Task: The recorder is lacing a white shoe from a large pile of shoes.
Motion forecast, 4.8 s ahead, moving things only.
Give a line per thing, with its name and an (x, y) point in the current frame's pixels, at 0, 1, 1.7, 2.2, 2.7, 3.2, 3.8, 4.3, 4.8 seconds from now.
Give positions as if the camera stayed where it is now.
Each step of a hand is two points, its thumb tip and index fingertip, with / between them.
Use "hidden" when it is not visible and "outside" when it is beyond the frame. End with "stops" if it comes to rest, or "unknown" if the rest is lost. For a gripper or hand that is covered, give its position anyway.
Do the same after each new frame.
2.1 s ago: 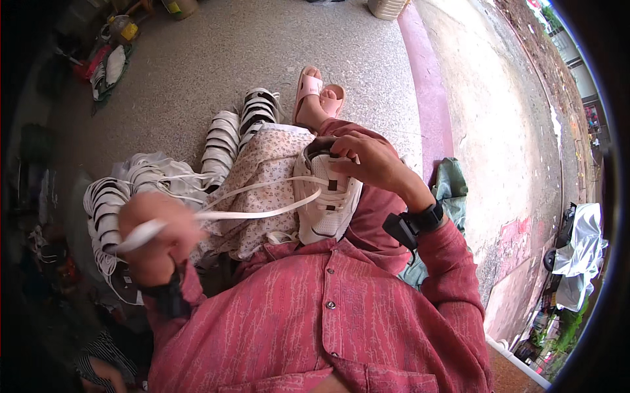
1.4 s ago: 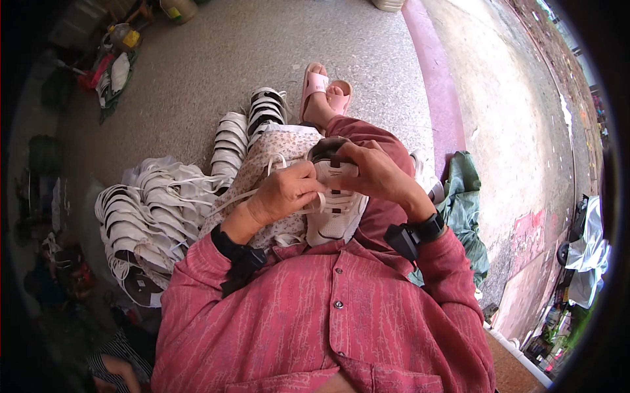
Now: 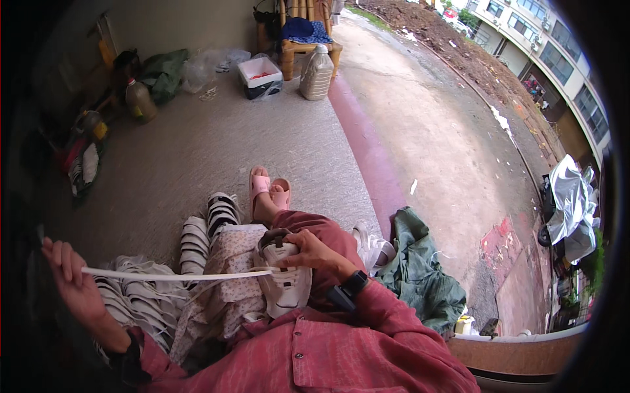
white shoelace: (212, 276) (269, 278) (274, 277) (276, 277) (274, 278) (280, 279) (305, 267) (317, 271) (301, 268)
left hand: (48, 252)/(50, 239) (271, 269)/(270, 266) (278, 268)/(275, 267) (277, 271)/(276, 267) (277, 270)/(275, 235) (278, 271)/(281, 248) (275, 255)/(282, 244) (276, 253)/(276, 236) (291, 262)/(291, 257)
right hand: (280, 266)/(278, 251) (282, 257)/(282, 251) (282, 255)/(280, 253) (295, 272)/(280, 246) (299, 253)/(292, 240) (297, 275)/(294, 265) (395, 215)/(393, 218) (405, 232)/(403, 226) (313, 263)/(310, 262)

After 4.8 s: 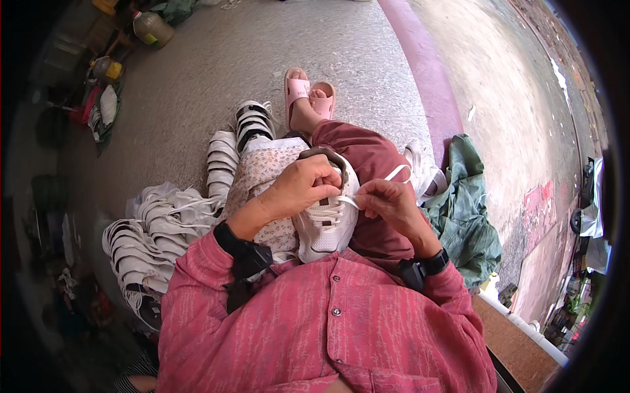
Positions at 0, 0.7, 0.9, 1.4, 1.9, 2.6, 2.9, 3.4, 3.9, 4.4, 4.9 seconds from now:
white shoelace: (346, 200) (347, 206) (347, 206) (345, 206) (307, 175) (322, 193) (315, 200) (283, 200) (264, 213) (307, 205) (344, 197)
left hand: (335, 192)/(335, 186) (337, 200)/(336, 192) (337, 199)/(337, 190) (337, 197)/(336, 191) (187, 103)/(186, 104) (291, 188)/(292, 173) (293, 227)/(297, 224) (190, 207)/(197, 200) (170, 207)/(181, 194) (297, 203)/(296, 203) (308, 197)/(299, 202)
right hand: (362, 196)/(358, 193) (360, 198)/(364, 197) (355, 199)/(358, 195) (353, 199)/(345, 177) (355, 197)/(346, 183) (358, 201)/(356, 194) (361, 203)/(355, 193) (354, 190)/(350, 176) (322, 179)/(323, 169) (324, 176)/(322, 168) (456, 143)/(451, 165)

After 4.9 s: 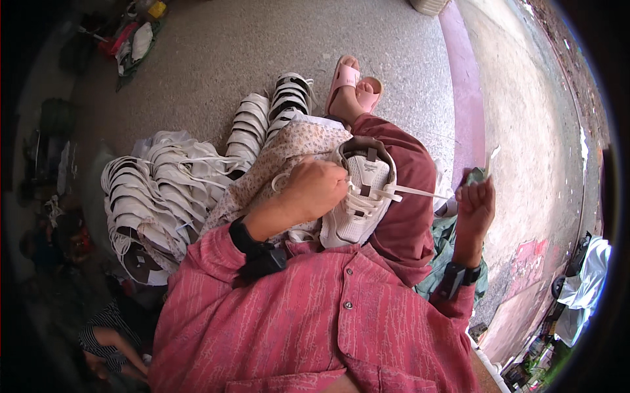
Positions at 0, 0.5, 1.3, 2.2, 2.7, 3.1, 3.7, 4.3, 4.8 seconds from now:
white shoelace: (379, 194) (381, 194) (356, 200) (382, 190) (356, 187) (371, 186) stops
left hand: (345, 184)/(333, 187) (333, 189)/(346, 172) (336, 191)/(336, 180) (339, 203)/(339, 187) (334, 204)/(328, 196) (335, 206)/(332, 200) (358, 168)/(368, 156) (366, 160)/(377, 159) (365, 153)/(377, 164)
right hand: (488, 176)/(479, 195) (439, 178)/(440, 173) (355, 187)/(350, 181) (439, 154)/(431, 147) (377, 179)/(381, 174) (402, 159)/(407, 155) (430, 179)/(427, 182) (398, 134)/(403, 165) (396, 157)/(398, 169)

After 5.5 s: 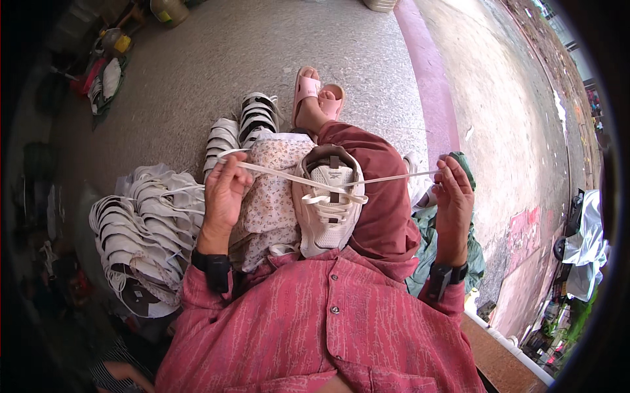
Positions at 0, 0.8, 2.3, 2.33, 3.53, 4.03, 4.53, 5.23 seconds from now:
left hand: (228, 160)/(241, 158) (274, 170)/(281, 176) (297, 190)/(296, 198) (298, 190)/(296, 199) (308, 185)/(307, 170) (310, 194)/(306, 182) (314, 192)/(309, 179) (312, 196)/(305, 195)
right hand: (448, 170)/(448, 159) (403, 172)/(397, 165) (361, 188)/(364, 186) (362, 187)/(364, 182) (360, 187)/(358, 172) (329, 178)/(324, 171) (383, 131)/(381, 132) (417, 137)/(413, 139)

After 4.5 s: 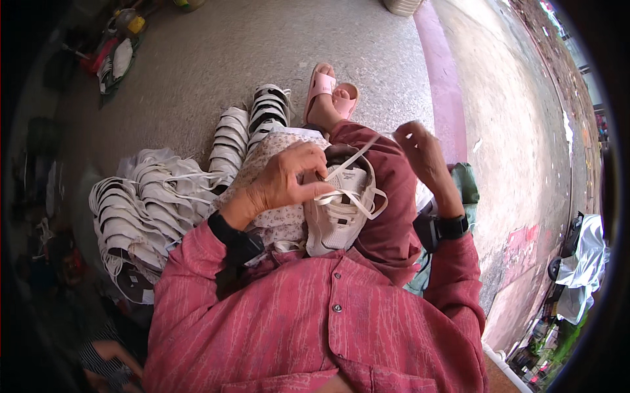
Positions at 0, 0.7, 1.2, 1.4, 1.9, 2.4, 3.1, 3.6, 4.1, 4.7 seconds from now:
left hand: (325, 192)/(321, 178) (323, 195)/(316, 194) (356, 186)/(355, 180) (359, 188)/(359, 181) (314, 155)/(319, 148) (341, 195)/(350, 186) (341, 186)/(353, 182) (348, 198)/(344, 190) (355, 177)/(348, 189) (322, 206)/(329, 188)
right hand: (399, 136)/(396, 137) (430, 145)/(426, 147) (371, 194)/(366, 176) (368, 184)/(370, 178) (377, 169)/(374, 173) (372, 204)/(373, 195) (374, 203)/(380, 194) (374, 200)/(373, 192) (375, 184)/(366, 181) (367, 207)/(364, 191)

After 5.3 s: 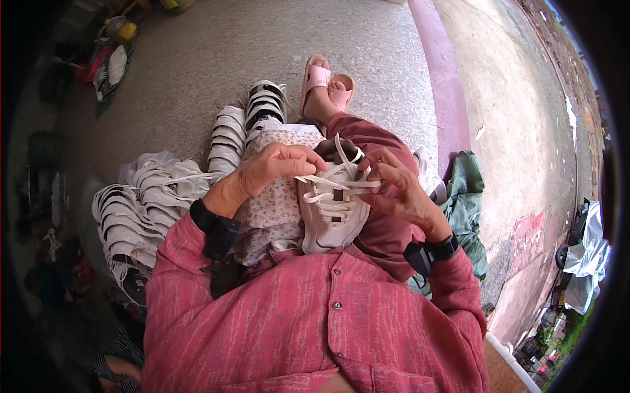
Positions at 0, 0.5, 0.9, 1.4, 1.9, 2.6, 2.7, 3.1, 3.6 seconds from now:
white shoe upper: (334, 196) (334, 195) (335, 195) (335, 195) (334, 197) (333, 197) (333, 197) (377, 237) (375, 245)
white shoelace: (337, 187) (336, 189) (337, 191) (340, 196) (340, 193) (338, 190) (338, 190) (388, 242) (392, 247)
left hand: (311, 179)/(310, 177) (309, 204)/(309, 195) (310, 211)/(310, 198) (310, 212)/(309, 198) (312, 197)/(296, 198) (301, 146)/(308, 134) (314, 142)/(318, 133) (333, 148)/(333, 150) (330, 173)/(336, 152)
right hand: (365, 203)/(368, 189) (361, 204)/(356, 197) (365, 206)/(367, 191) (364, 210)/(366, 198) (367, 203)/(370, 190) (389, 146)/(378, 138) (357, 146)/(351, 139) (404, 209)/(394, 189) (403, 238)/(401, 211)

